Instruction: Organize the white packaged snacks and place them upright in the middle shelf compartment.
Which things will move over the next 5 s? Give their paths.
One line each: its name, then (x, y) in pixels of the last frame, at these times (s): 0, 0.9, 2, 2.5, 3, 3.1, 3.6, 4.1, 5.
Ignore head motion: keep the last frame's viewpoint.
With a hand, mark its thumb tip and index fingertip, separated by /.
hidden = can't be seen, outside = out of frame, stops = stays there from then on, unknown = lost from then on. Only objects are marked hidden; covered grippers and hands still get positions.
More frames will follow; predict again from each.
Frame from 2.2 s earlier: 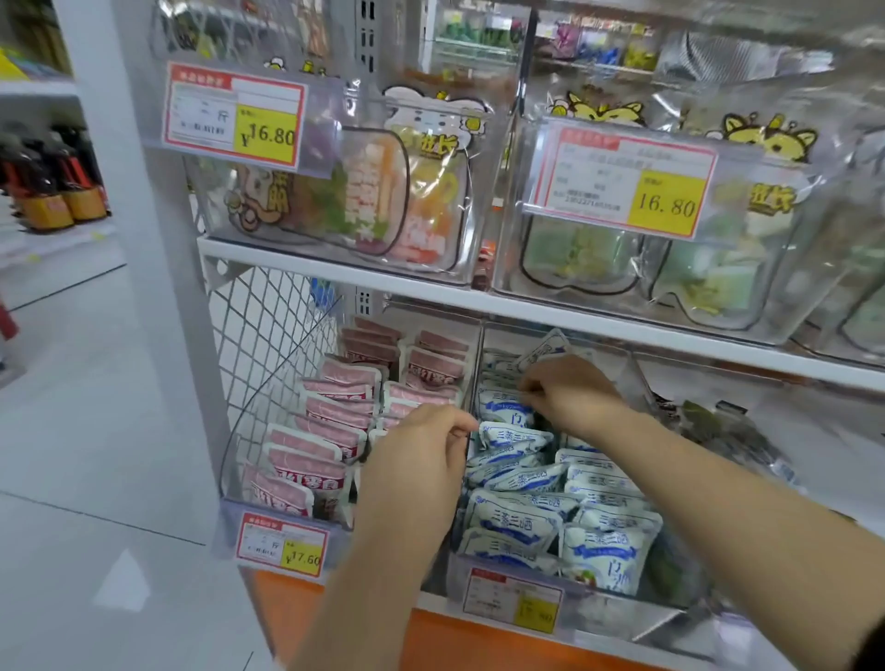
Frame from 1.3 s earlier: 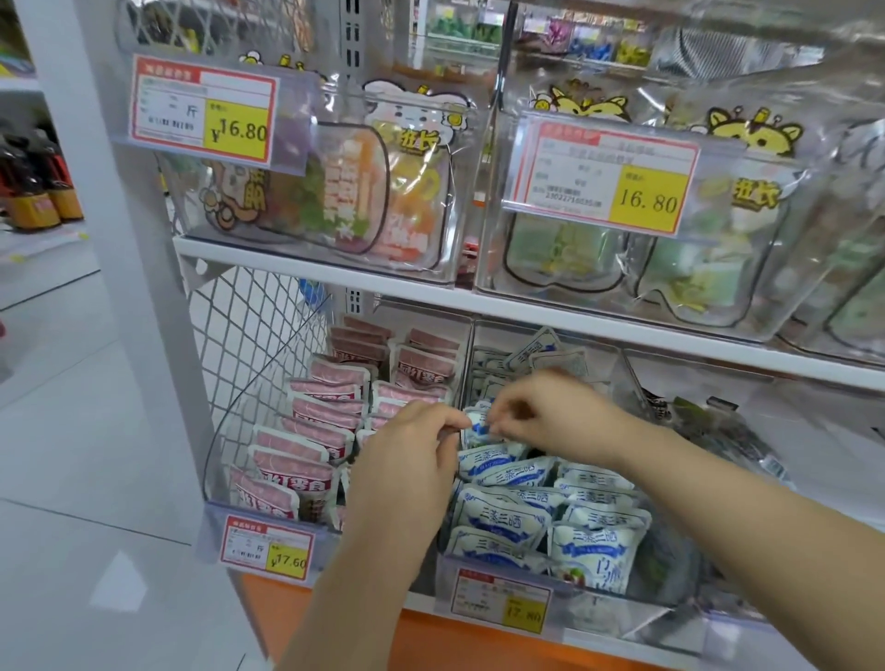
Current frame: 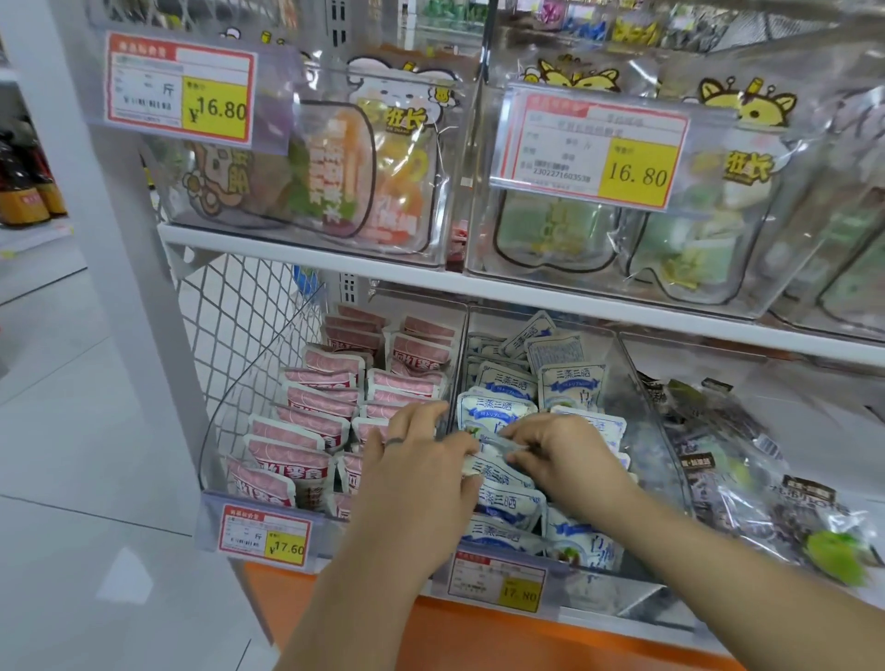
white and blue snack packet: (495, 412) (495, 412) (495, 412) (495, 412) (495, 412) (495, 412) (493, 407) (476, 405) (520, 409)
left hand: (480, 461)/(480, 431) (488, 461)/(480, 445) (480, 464)/(484, 438) (486, 466)/(480, 439) (491, 465)/(482, 431) (490, 464)/(482, 427) (490, 465)/(482, 422) (487, 464)/(479, 422) (613, 480)/(574, 441)
right hand: (502, 448)/(520, 461) (477, 458)/(482, 461) (514, 460)/(528, 480) (494, 443)/(538, 458) (510, 391)/(499, 395) (514, 382)/(514, 391) (492, 384)/(495, 393) (493, 391)/(489, 399) (607, 508)/(595, 505)

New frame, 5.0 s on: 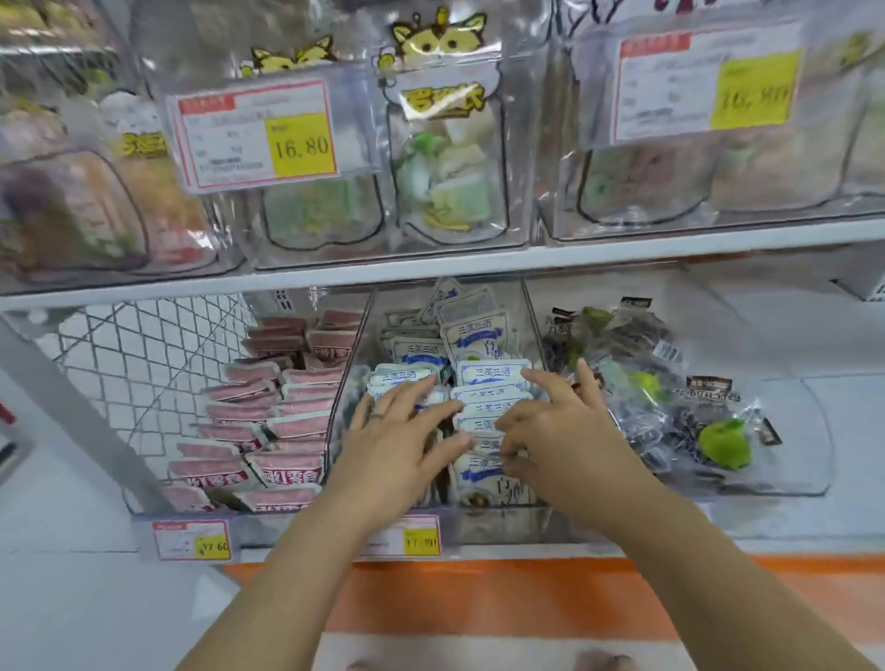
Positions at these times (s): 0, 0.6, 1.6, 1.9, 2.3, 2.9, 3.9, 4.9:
white and blue snack packet: (467, 307) (467, 307) (467, 307) (467, 307) (467, 307) (467, 307) (491, 341) (452, 441)
left hand: (471, 424)/(468, 393) (496, 485)/(485, 469) (504, 380)/(504, 353) (524, 384)/(506, 373) (481, 371)/(504, 373) (495, 373)/(517, 389) (492, 335)/(467, 293) (477, 421)/(421, 351)
right hand: (497, 448)/(493, 447) (552, 451)/(542, 436) (545, 412)/(532, 403) (544, 394)/(533, 381) (524, 397)/(500, 371) (512, 401)/(486, 377) (508, 397)/(487, 377) (522, 390)/(497, 382)

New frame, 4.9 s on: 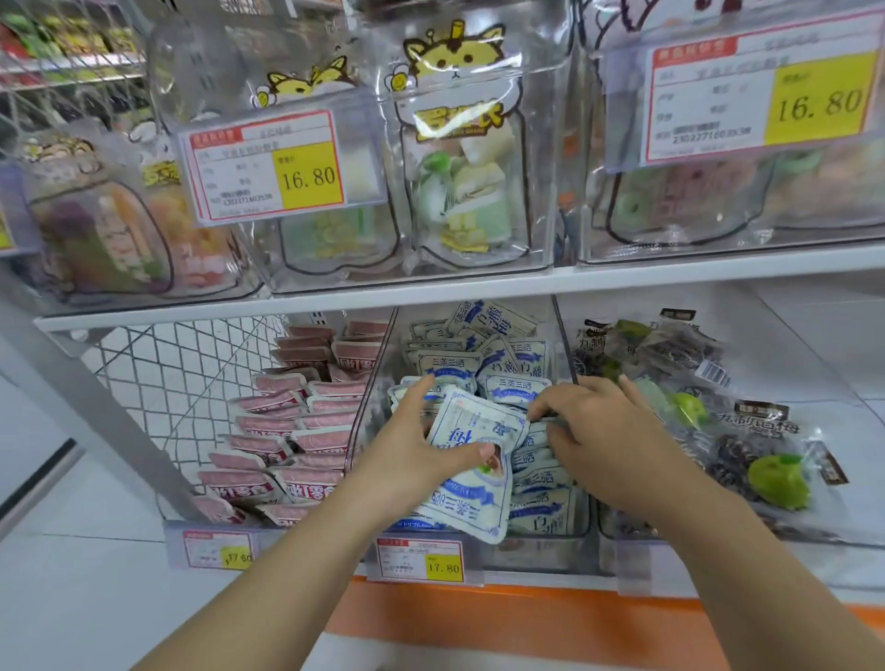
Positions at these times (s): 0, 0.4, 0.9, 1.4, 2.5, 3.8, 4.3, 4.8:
white and blue snack packet: (473, 463) (450, 398) (523, 374) (516, 390) (525, 387) (524, 389) hidden hidden
left hand: (498, 446)/(443, 367) (462, 409)/(462, 372) (517, 344)/(521, 342) (494, 341)/(515, 346) (522, 377)/(528, 377) (528, 336)/(530, 347) (532, 376)/(544, 371) (510, 384)/(515, 348)
right hand: (548, 412)/(521, 402) (546, 416)/(518, 397) (542, 419)/(516, 393) (533, 415)/(521, 351) (537, 423)/(515, 381) (531, 417)/(515, 382) (534, 417)/(520, 408) (508, 321)/(496, 312)

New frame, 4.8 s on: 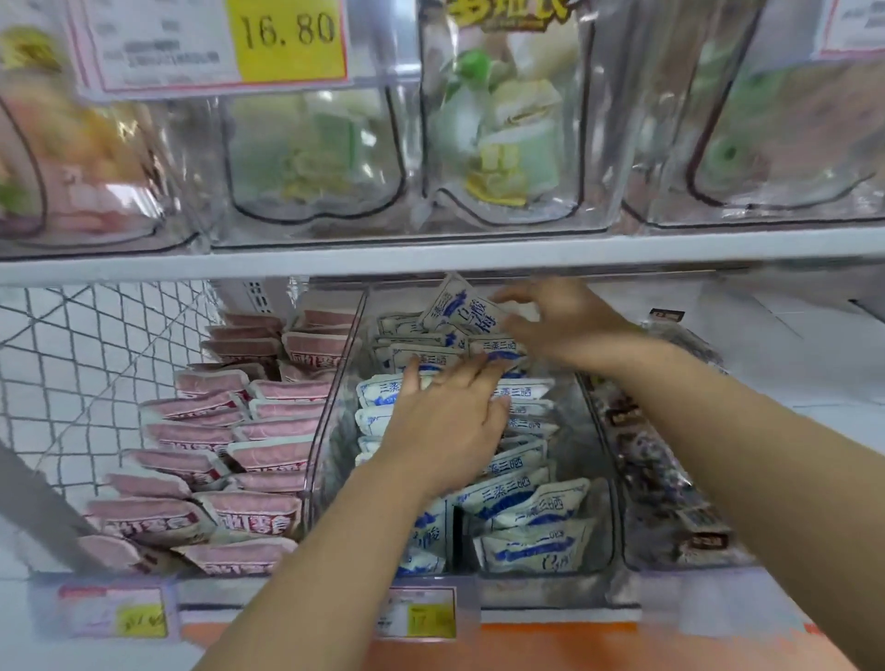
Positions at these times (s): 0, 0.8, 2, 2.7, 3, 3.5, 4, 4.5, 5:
white and blue snack packet: (462, 309) (506, 308) (499, 330) (494, 344) (498, 341) (491, 336) (497, 326) (481, 328) (489, 327)
left hand: (504, 386)/(506, 345) (458, 334)/(459, 340) (517, 308)/(514, 316) (459, 286)/(454, 299) (470, 367)/(487, 358) (468, 364)/(501, 351) (486, 340)/(488, 354) (489, 338)/(471, 311) (496, 356)/(500, 342)
right hand: (503, 313)/(486, 304) (517, 293)/(529, 297) (524, 326)/(490, 321) (515, 317)/(507, 314) (509, 317)/(498, 308) (498, 313)/(481, 308) (502, 309)/(495, 305) (488, 332)/(496, 341) (526, 345)/(498, 361)

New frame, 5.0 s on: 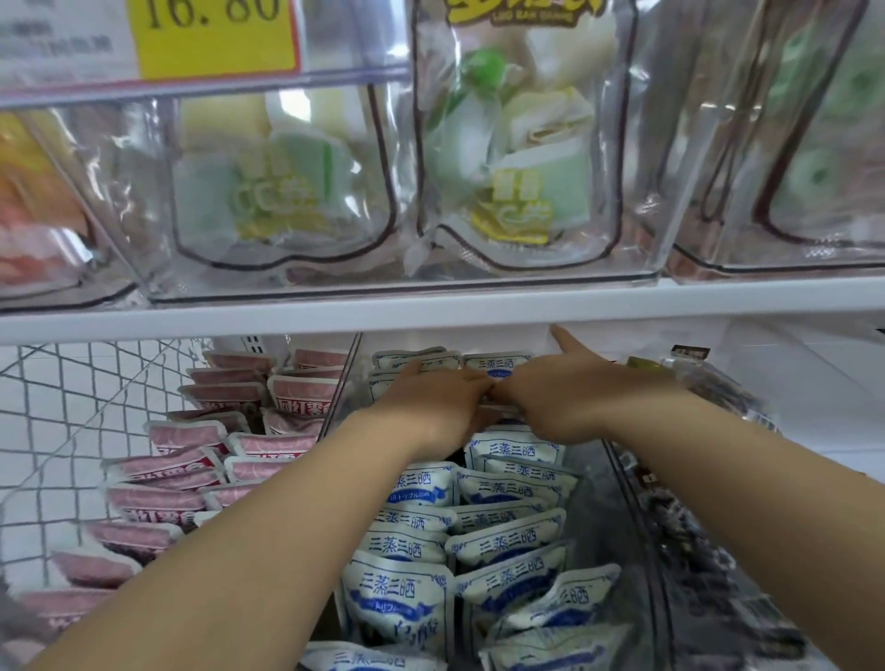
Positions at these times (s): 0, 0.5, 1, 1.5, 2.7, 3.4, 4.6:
left hand: (504, 402)/(508, 384) (490, 340)/(489, 352) (481, 355)/(483, 364) (476, 352)/(490, 349) (523, 365)/(512, 366) (536, 357)/(531, 370) (546, 378)/(554, 372)
right hand: (537, 390)/(506, 406) (560, 359)/(524, 352) (564, 362)/(528, 357) (564, 365)/(526, 359) (577, 358)/(546, 340) (569, 356)/(552, 338) (574, 368)/(562, 345)

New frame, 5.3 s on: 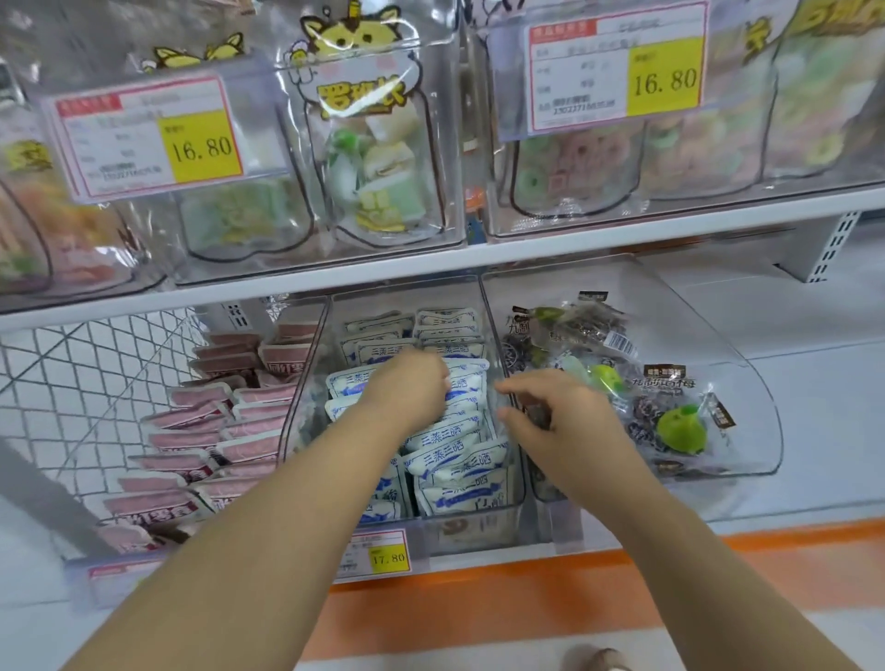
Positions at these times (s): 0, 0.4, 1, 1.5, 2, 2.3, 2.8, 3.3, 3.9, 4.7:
left hand: (439, 376)/(427, 395) (440, 350)/(441, 355) (460, 448)/(433, 454) (469, 429)/(443, 441) (467, 391)/(472, 365) (465, 396)/(466, 383) (471, 372)/(473, 367) (463, 368)/(461, 372) (463, 359)/(462, 359) (458, 353)/(459, 355)
right hand: (498, 400)/(487, 371) (491, 405)/(481, 386) (486, 471)/(484, 468) (515, 488)/(514, 501) (482, 495)/(491, 497) (473, 491)/(485, 475) (472, 485)/(482, 483) (481, 446)/(477, 445) (482, 446)/(476, 451) (476, 452)/(472, 454)

